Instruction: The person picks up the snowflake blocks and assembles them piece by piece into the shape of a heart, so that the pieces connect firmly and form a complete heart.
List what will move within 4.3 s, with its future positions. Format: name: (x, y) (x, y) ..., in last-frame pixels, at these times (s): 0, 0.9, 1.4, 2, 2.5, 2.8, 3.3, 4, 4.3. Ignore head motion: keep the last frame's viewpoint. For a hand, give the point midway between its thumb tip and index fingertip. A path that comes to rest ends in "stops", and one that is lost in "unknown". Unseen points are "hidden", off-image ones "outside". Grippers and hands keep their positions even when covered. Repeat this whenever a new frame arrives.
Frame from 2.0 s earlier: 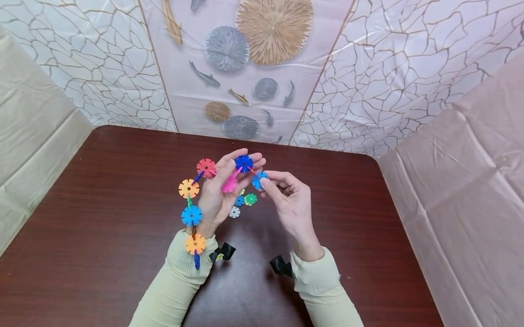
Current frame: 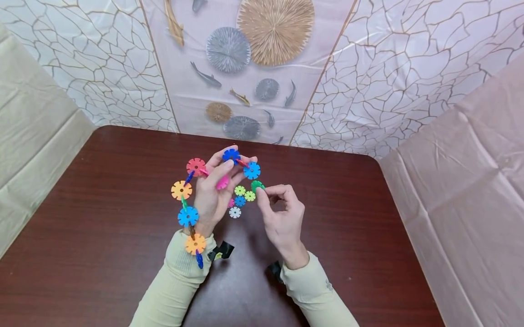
multicolored snowflake block chain: (220, 183) (222, 184) (226, 185) (226, 186) (218, 182) (217, 182) (219, 180) (211, 175) (214, 175)
green snowflake block: (257, 186) (257, 185) (261, 183) (260, 185) (250, 188) (250, 188) (255, 185) (246, 183) (249, 183)
left hand: (240, 156) (240, 156) (243, 157) (246, 160) (236, 156) (237, 156) (255, 170) (244, 162) (247, 162)
right hand: (265, 192) (262, 191) (263, 189) (262, 190) (256, 193) (259, 194) (265, 193) (255, 191) (255, 197)

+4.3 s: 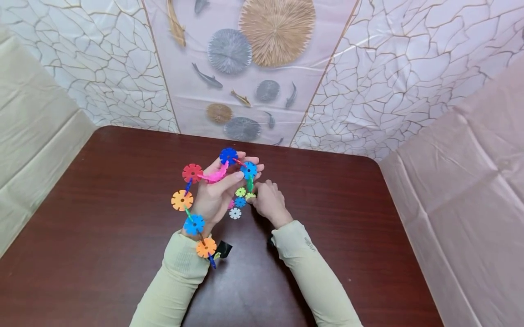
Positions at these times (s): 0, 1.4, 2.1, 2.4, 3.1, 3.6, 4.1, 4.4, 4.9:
multicolored snowflake block chain: (215, 176) (213, 176) (215, 178) (215, 178) (217, 180) (213, 174) (216, 174) (225, 181) (221, 177)
green snowflake block: (250, 183) (249, 177) (251, 178) (252, 178) (253, 180) (252, 178) (255, 185) (262, 184) (258, 186)
lime snowflake block: (251, 197) (252, 187) (252, 188) (252, 188) (253, 187) (256, 187) (256, 195) (262, 194) (258, 197)
left hand: (248, 163) (247, 161) (248, 163) (250, 163) (251, 166) (248, 162) (252, 166) (260, 170) (256, 167)
right hand: (255, 198) (259, 189) (258, 189) (259, 189) (260, 190) (262, 189) (261, 194) (267, 193) (264, 196)

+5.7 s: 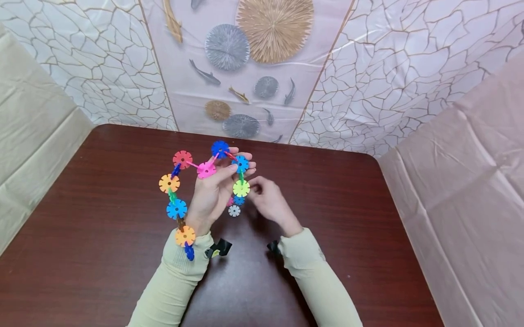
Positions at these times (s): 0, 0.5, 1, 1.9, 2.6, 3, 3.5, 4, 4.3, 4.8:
multicolored snowflake block chain: (206, 170) (206, 170) (206, 169) (213, 160) (215, 164) (216, 164) (218, 165) (216, 164) (216, 165) (223, 167)
green snowflake block: (242, 177) (241, 177) (242, 173) (250, 160) (252, 162) (253, 162) (254, 160) (253, 160) (254, 160) (260, 163)
lime snowflake block: (241, 188) (241, 188) (243, 184) (254, 171) (256, 173) (258, 173) (257, 172) (258, 171) (259, 171) (264, 174)
blue snowflake block: (239, 200) (239, 200) (266, 182) (278, 177) (273, 181) (274, 180) (275, 179) (274, 180) (275, 178) (282, 177)
left hand: (244, 157) (243, 156) (242, 154) (249, 143) (250, 146) (251, 144) (253, 145) (252, 145) (253, 144) (262, 151)
right hand: (251, 189) (243, 197) (270, 182) (277, 187) (269, 191) (269, 191) (270, 190) (270, 189) (271, 188) (275, 186)

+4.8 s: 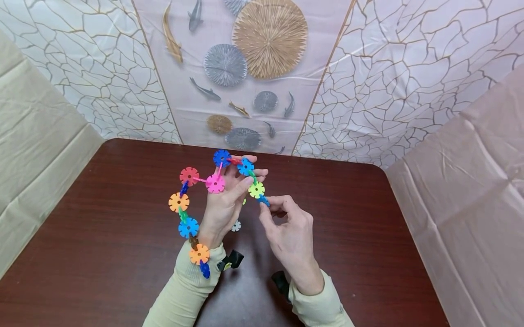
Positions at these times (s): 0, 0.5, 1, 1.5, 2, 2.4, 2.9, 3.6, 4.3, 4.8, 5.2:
multicolored snowflake block chain: (215, 183) (221, 186) (224, 181) (212, 174) (213, 175) (211, 176) (204, 175) (207, 175) (211, 176) stops
green snowflake block: (253, 179) (258, 180) (258, 173) (246, 167) (249, 167) (247, 167) (240, 164) (242, 165) (246, 165) stops
lime snowflake block: (256, 190) (261, 191) (261, 183) (250, 176) (253, 178) (251, 177) (245, 174) (247, 175) (251, 175) stops
blue snowflake block: (264, 201) (267, 201) (267, 193) (255, 188) (258, 189) (257, 188) (251, 185) (253, 186) stops
white snowflake block: (236, 226) (236, 226) (236, 226) (236, 226) (238, 229) (242, 221) (254, 203) (258, 199) stops
right hand: (268, 203) (269, 203) (269, 197) (247, 214) (243, 228) (249, 217) (264, 200) (267, 198) stops

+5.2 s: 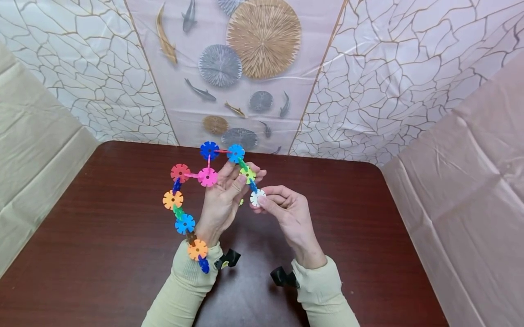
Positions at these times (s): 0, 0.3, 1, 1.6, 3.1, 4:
multicolored snowflake block chain: (207, 177) (206, 177) (206, 177) (211, 180) (255, 140) (260, 133)
green snowflake block: (242, 165) (242, 165) (241, 165) (246, 167) (290, 155) (289, 153)
lime snowflake block: (248, 175) (247, 174) (247, 174) (251, 176) (285, 166) (283, 163)
blue snowflake block: (253, 186) (253, 186) (254, 189) (260, 191) (280, 178) (278, 175)
white snowflake block: (257, 197) (258, 197) (258, 196) (262, 195) (273, 187) (270, 184)
right hand: (264, 195) (264, 193) (263, 193) (267, 194) (282, 189) (279, 188)

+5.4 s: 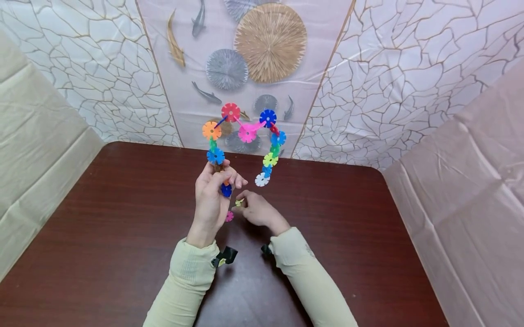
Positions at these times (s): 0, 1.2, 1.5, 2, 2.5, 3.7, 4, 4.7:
multicolored snowflake block chain: (247, 133) (240, 132) (244, 134) (239, 131) (220, 128) (210, 134) stops
green snowflake block: (275, 149) (271, 146) (277, 151) (272, 146) (253, 137) (248, 137) (245, 137) (244, 139)
lime snowflake block: (270, 160) (268, 156) (272, 161) (267, 158) (252, 149) (248, 149) stops
blue snowflake block: (267, 171) (265, 168) (268, 172) (262, 171) (251, 161) stops
white snowflake block: (262, 180) (261, 177) (262, 180) (258, 181) (250, 172) stops
lime snowflake block: (240, 203) (273, 182) (276, 181) (274, 181) (251, 189) (255, 185) stops
left hand: (234, 165) (235, 165) (242, 167) (248, 172) (238, 168) (243, 171) stops
right hand: (241, 202) (278, 185) (278, 182) (276, 183) (256, 191) (259, 186) stops

